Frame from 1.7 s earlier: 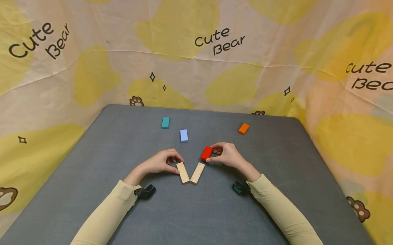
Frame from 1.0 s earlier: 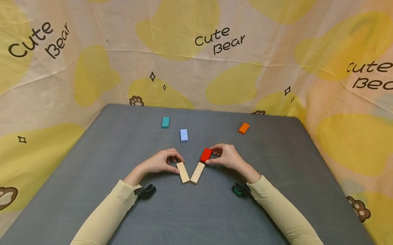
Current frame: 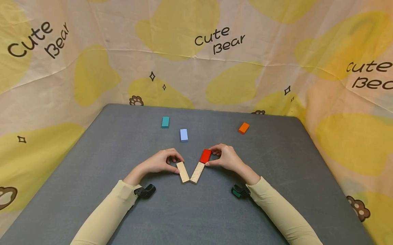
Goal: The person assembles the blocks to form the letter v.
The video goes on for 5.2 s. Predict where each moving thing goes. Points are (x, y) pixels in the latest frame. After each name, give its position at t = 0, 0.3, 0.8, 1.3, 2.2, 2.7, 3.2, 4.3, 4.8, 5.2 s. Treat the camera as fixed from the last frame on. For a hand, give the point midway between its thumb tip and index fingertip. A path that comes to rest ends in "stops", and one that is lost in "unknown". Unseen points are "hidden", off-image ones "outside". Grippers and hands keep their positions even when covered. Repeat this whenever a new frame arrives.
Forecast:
right hand: (205, 158) (205, 158) (205, 158) (206, 158) (206, 157) (208, 154) (213, 146) (226, 134) (232, 131) (237, 128)

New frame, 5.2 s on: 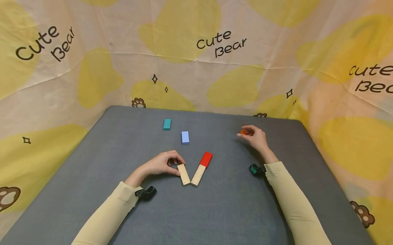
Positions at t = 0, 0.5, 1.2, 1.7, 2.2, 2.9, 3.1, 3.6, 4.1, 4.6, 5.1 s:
right hand: (238, 131) (245, 129) (247, 130) (246, 131) (246, 131) (246, 132) (246, 132) (247, 131) (246, 131) (243, 134) (237, 136)

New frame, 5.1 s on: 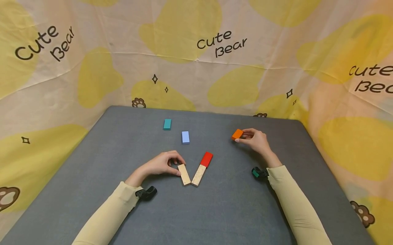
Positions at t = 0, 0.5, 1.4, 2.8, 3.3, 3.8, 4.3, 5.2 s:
orange block: (238, 134) (231, 137) (224, 139) (216, 141) (214, 142) (213, 144) stops
right hand: (237, 136) (231, 138) (224, 140) (215, 143) (214, 144) (213, 146) stops

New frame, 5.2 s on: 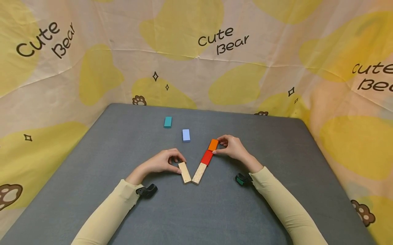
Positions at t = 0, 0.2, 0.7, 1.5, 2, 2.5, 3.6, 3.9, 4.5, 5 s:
left hand: (180, 167) (181, 168) (181, 167) (181, 167) (181, 167) (180, 163) (180, 139) (180, 135) stops

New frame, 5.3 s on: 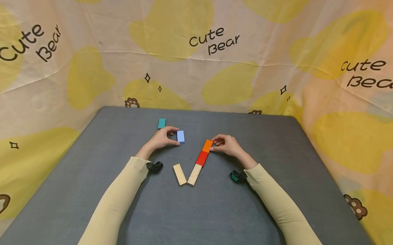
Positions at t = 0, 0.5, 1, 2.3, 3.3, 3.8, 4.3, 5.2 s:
light blue block: (181, 136) (180, 137) (179, 137) (173, 142) (171, 148) (170, 150) (171, 152) (172, 155)
left hand: (177, 137) (176, 137) (175, 138) (169, 143) (167, 149) (166, 151) (167, 153) (168, 156)

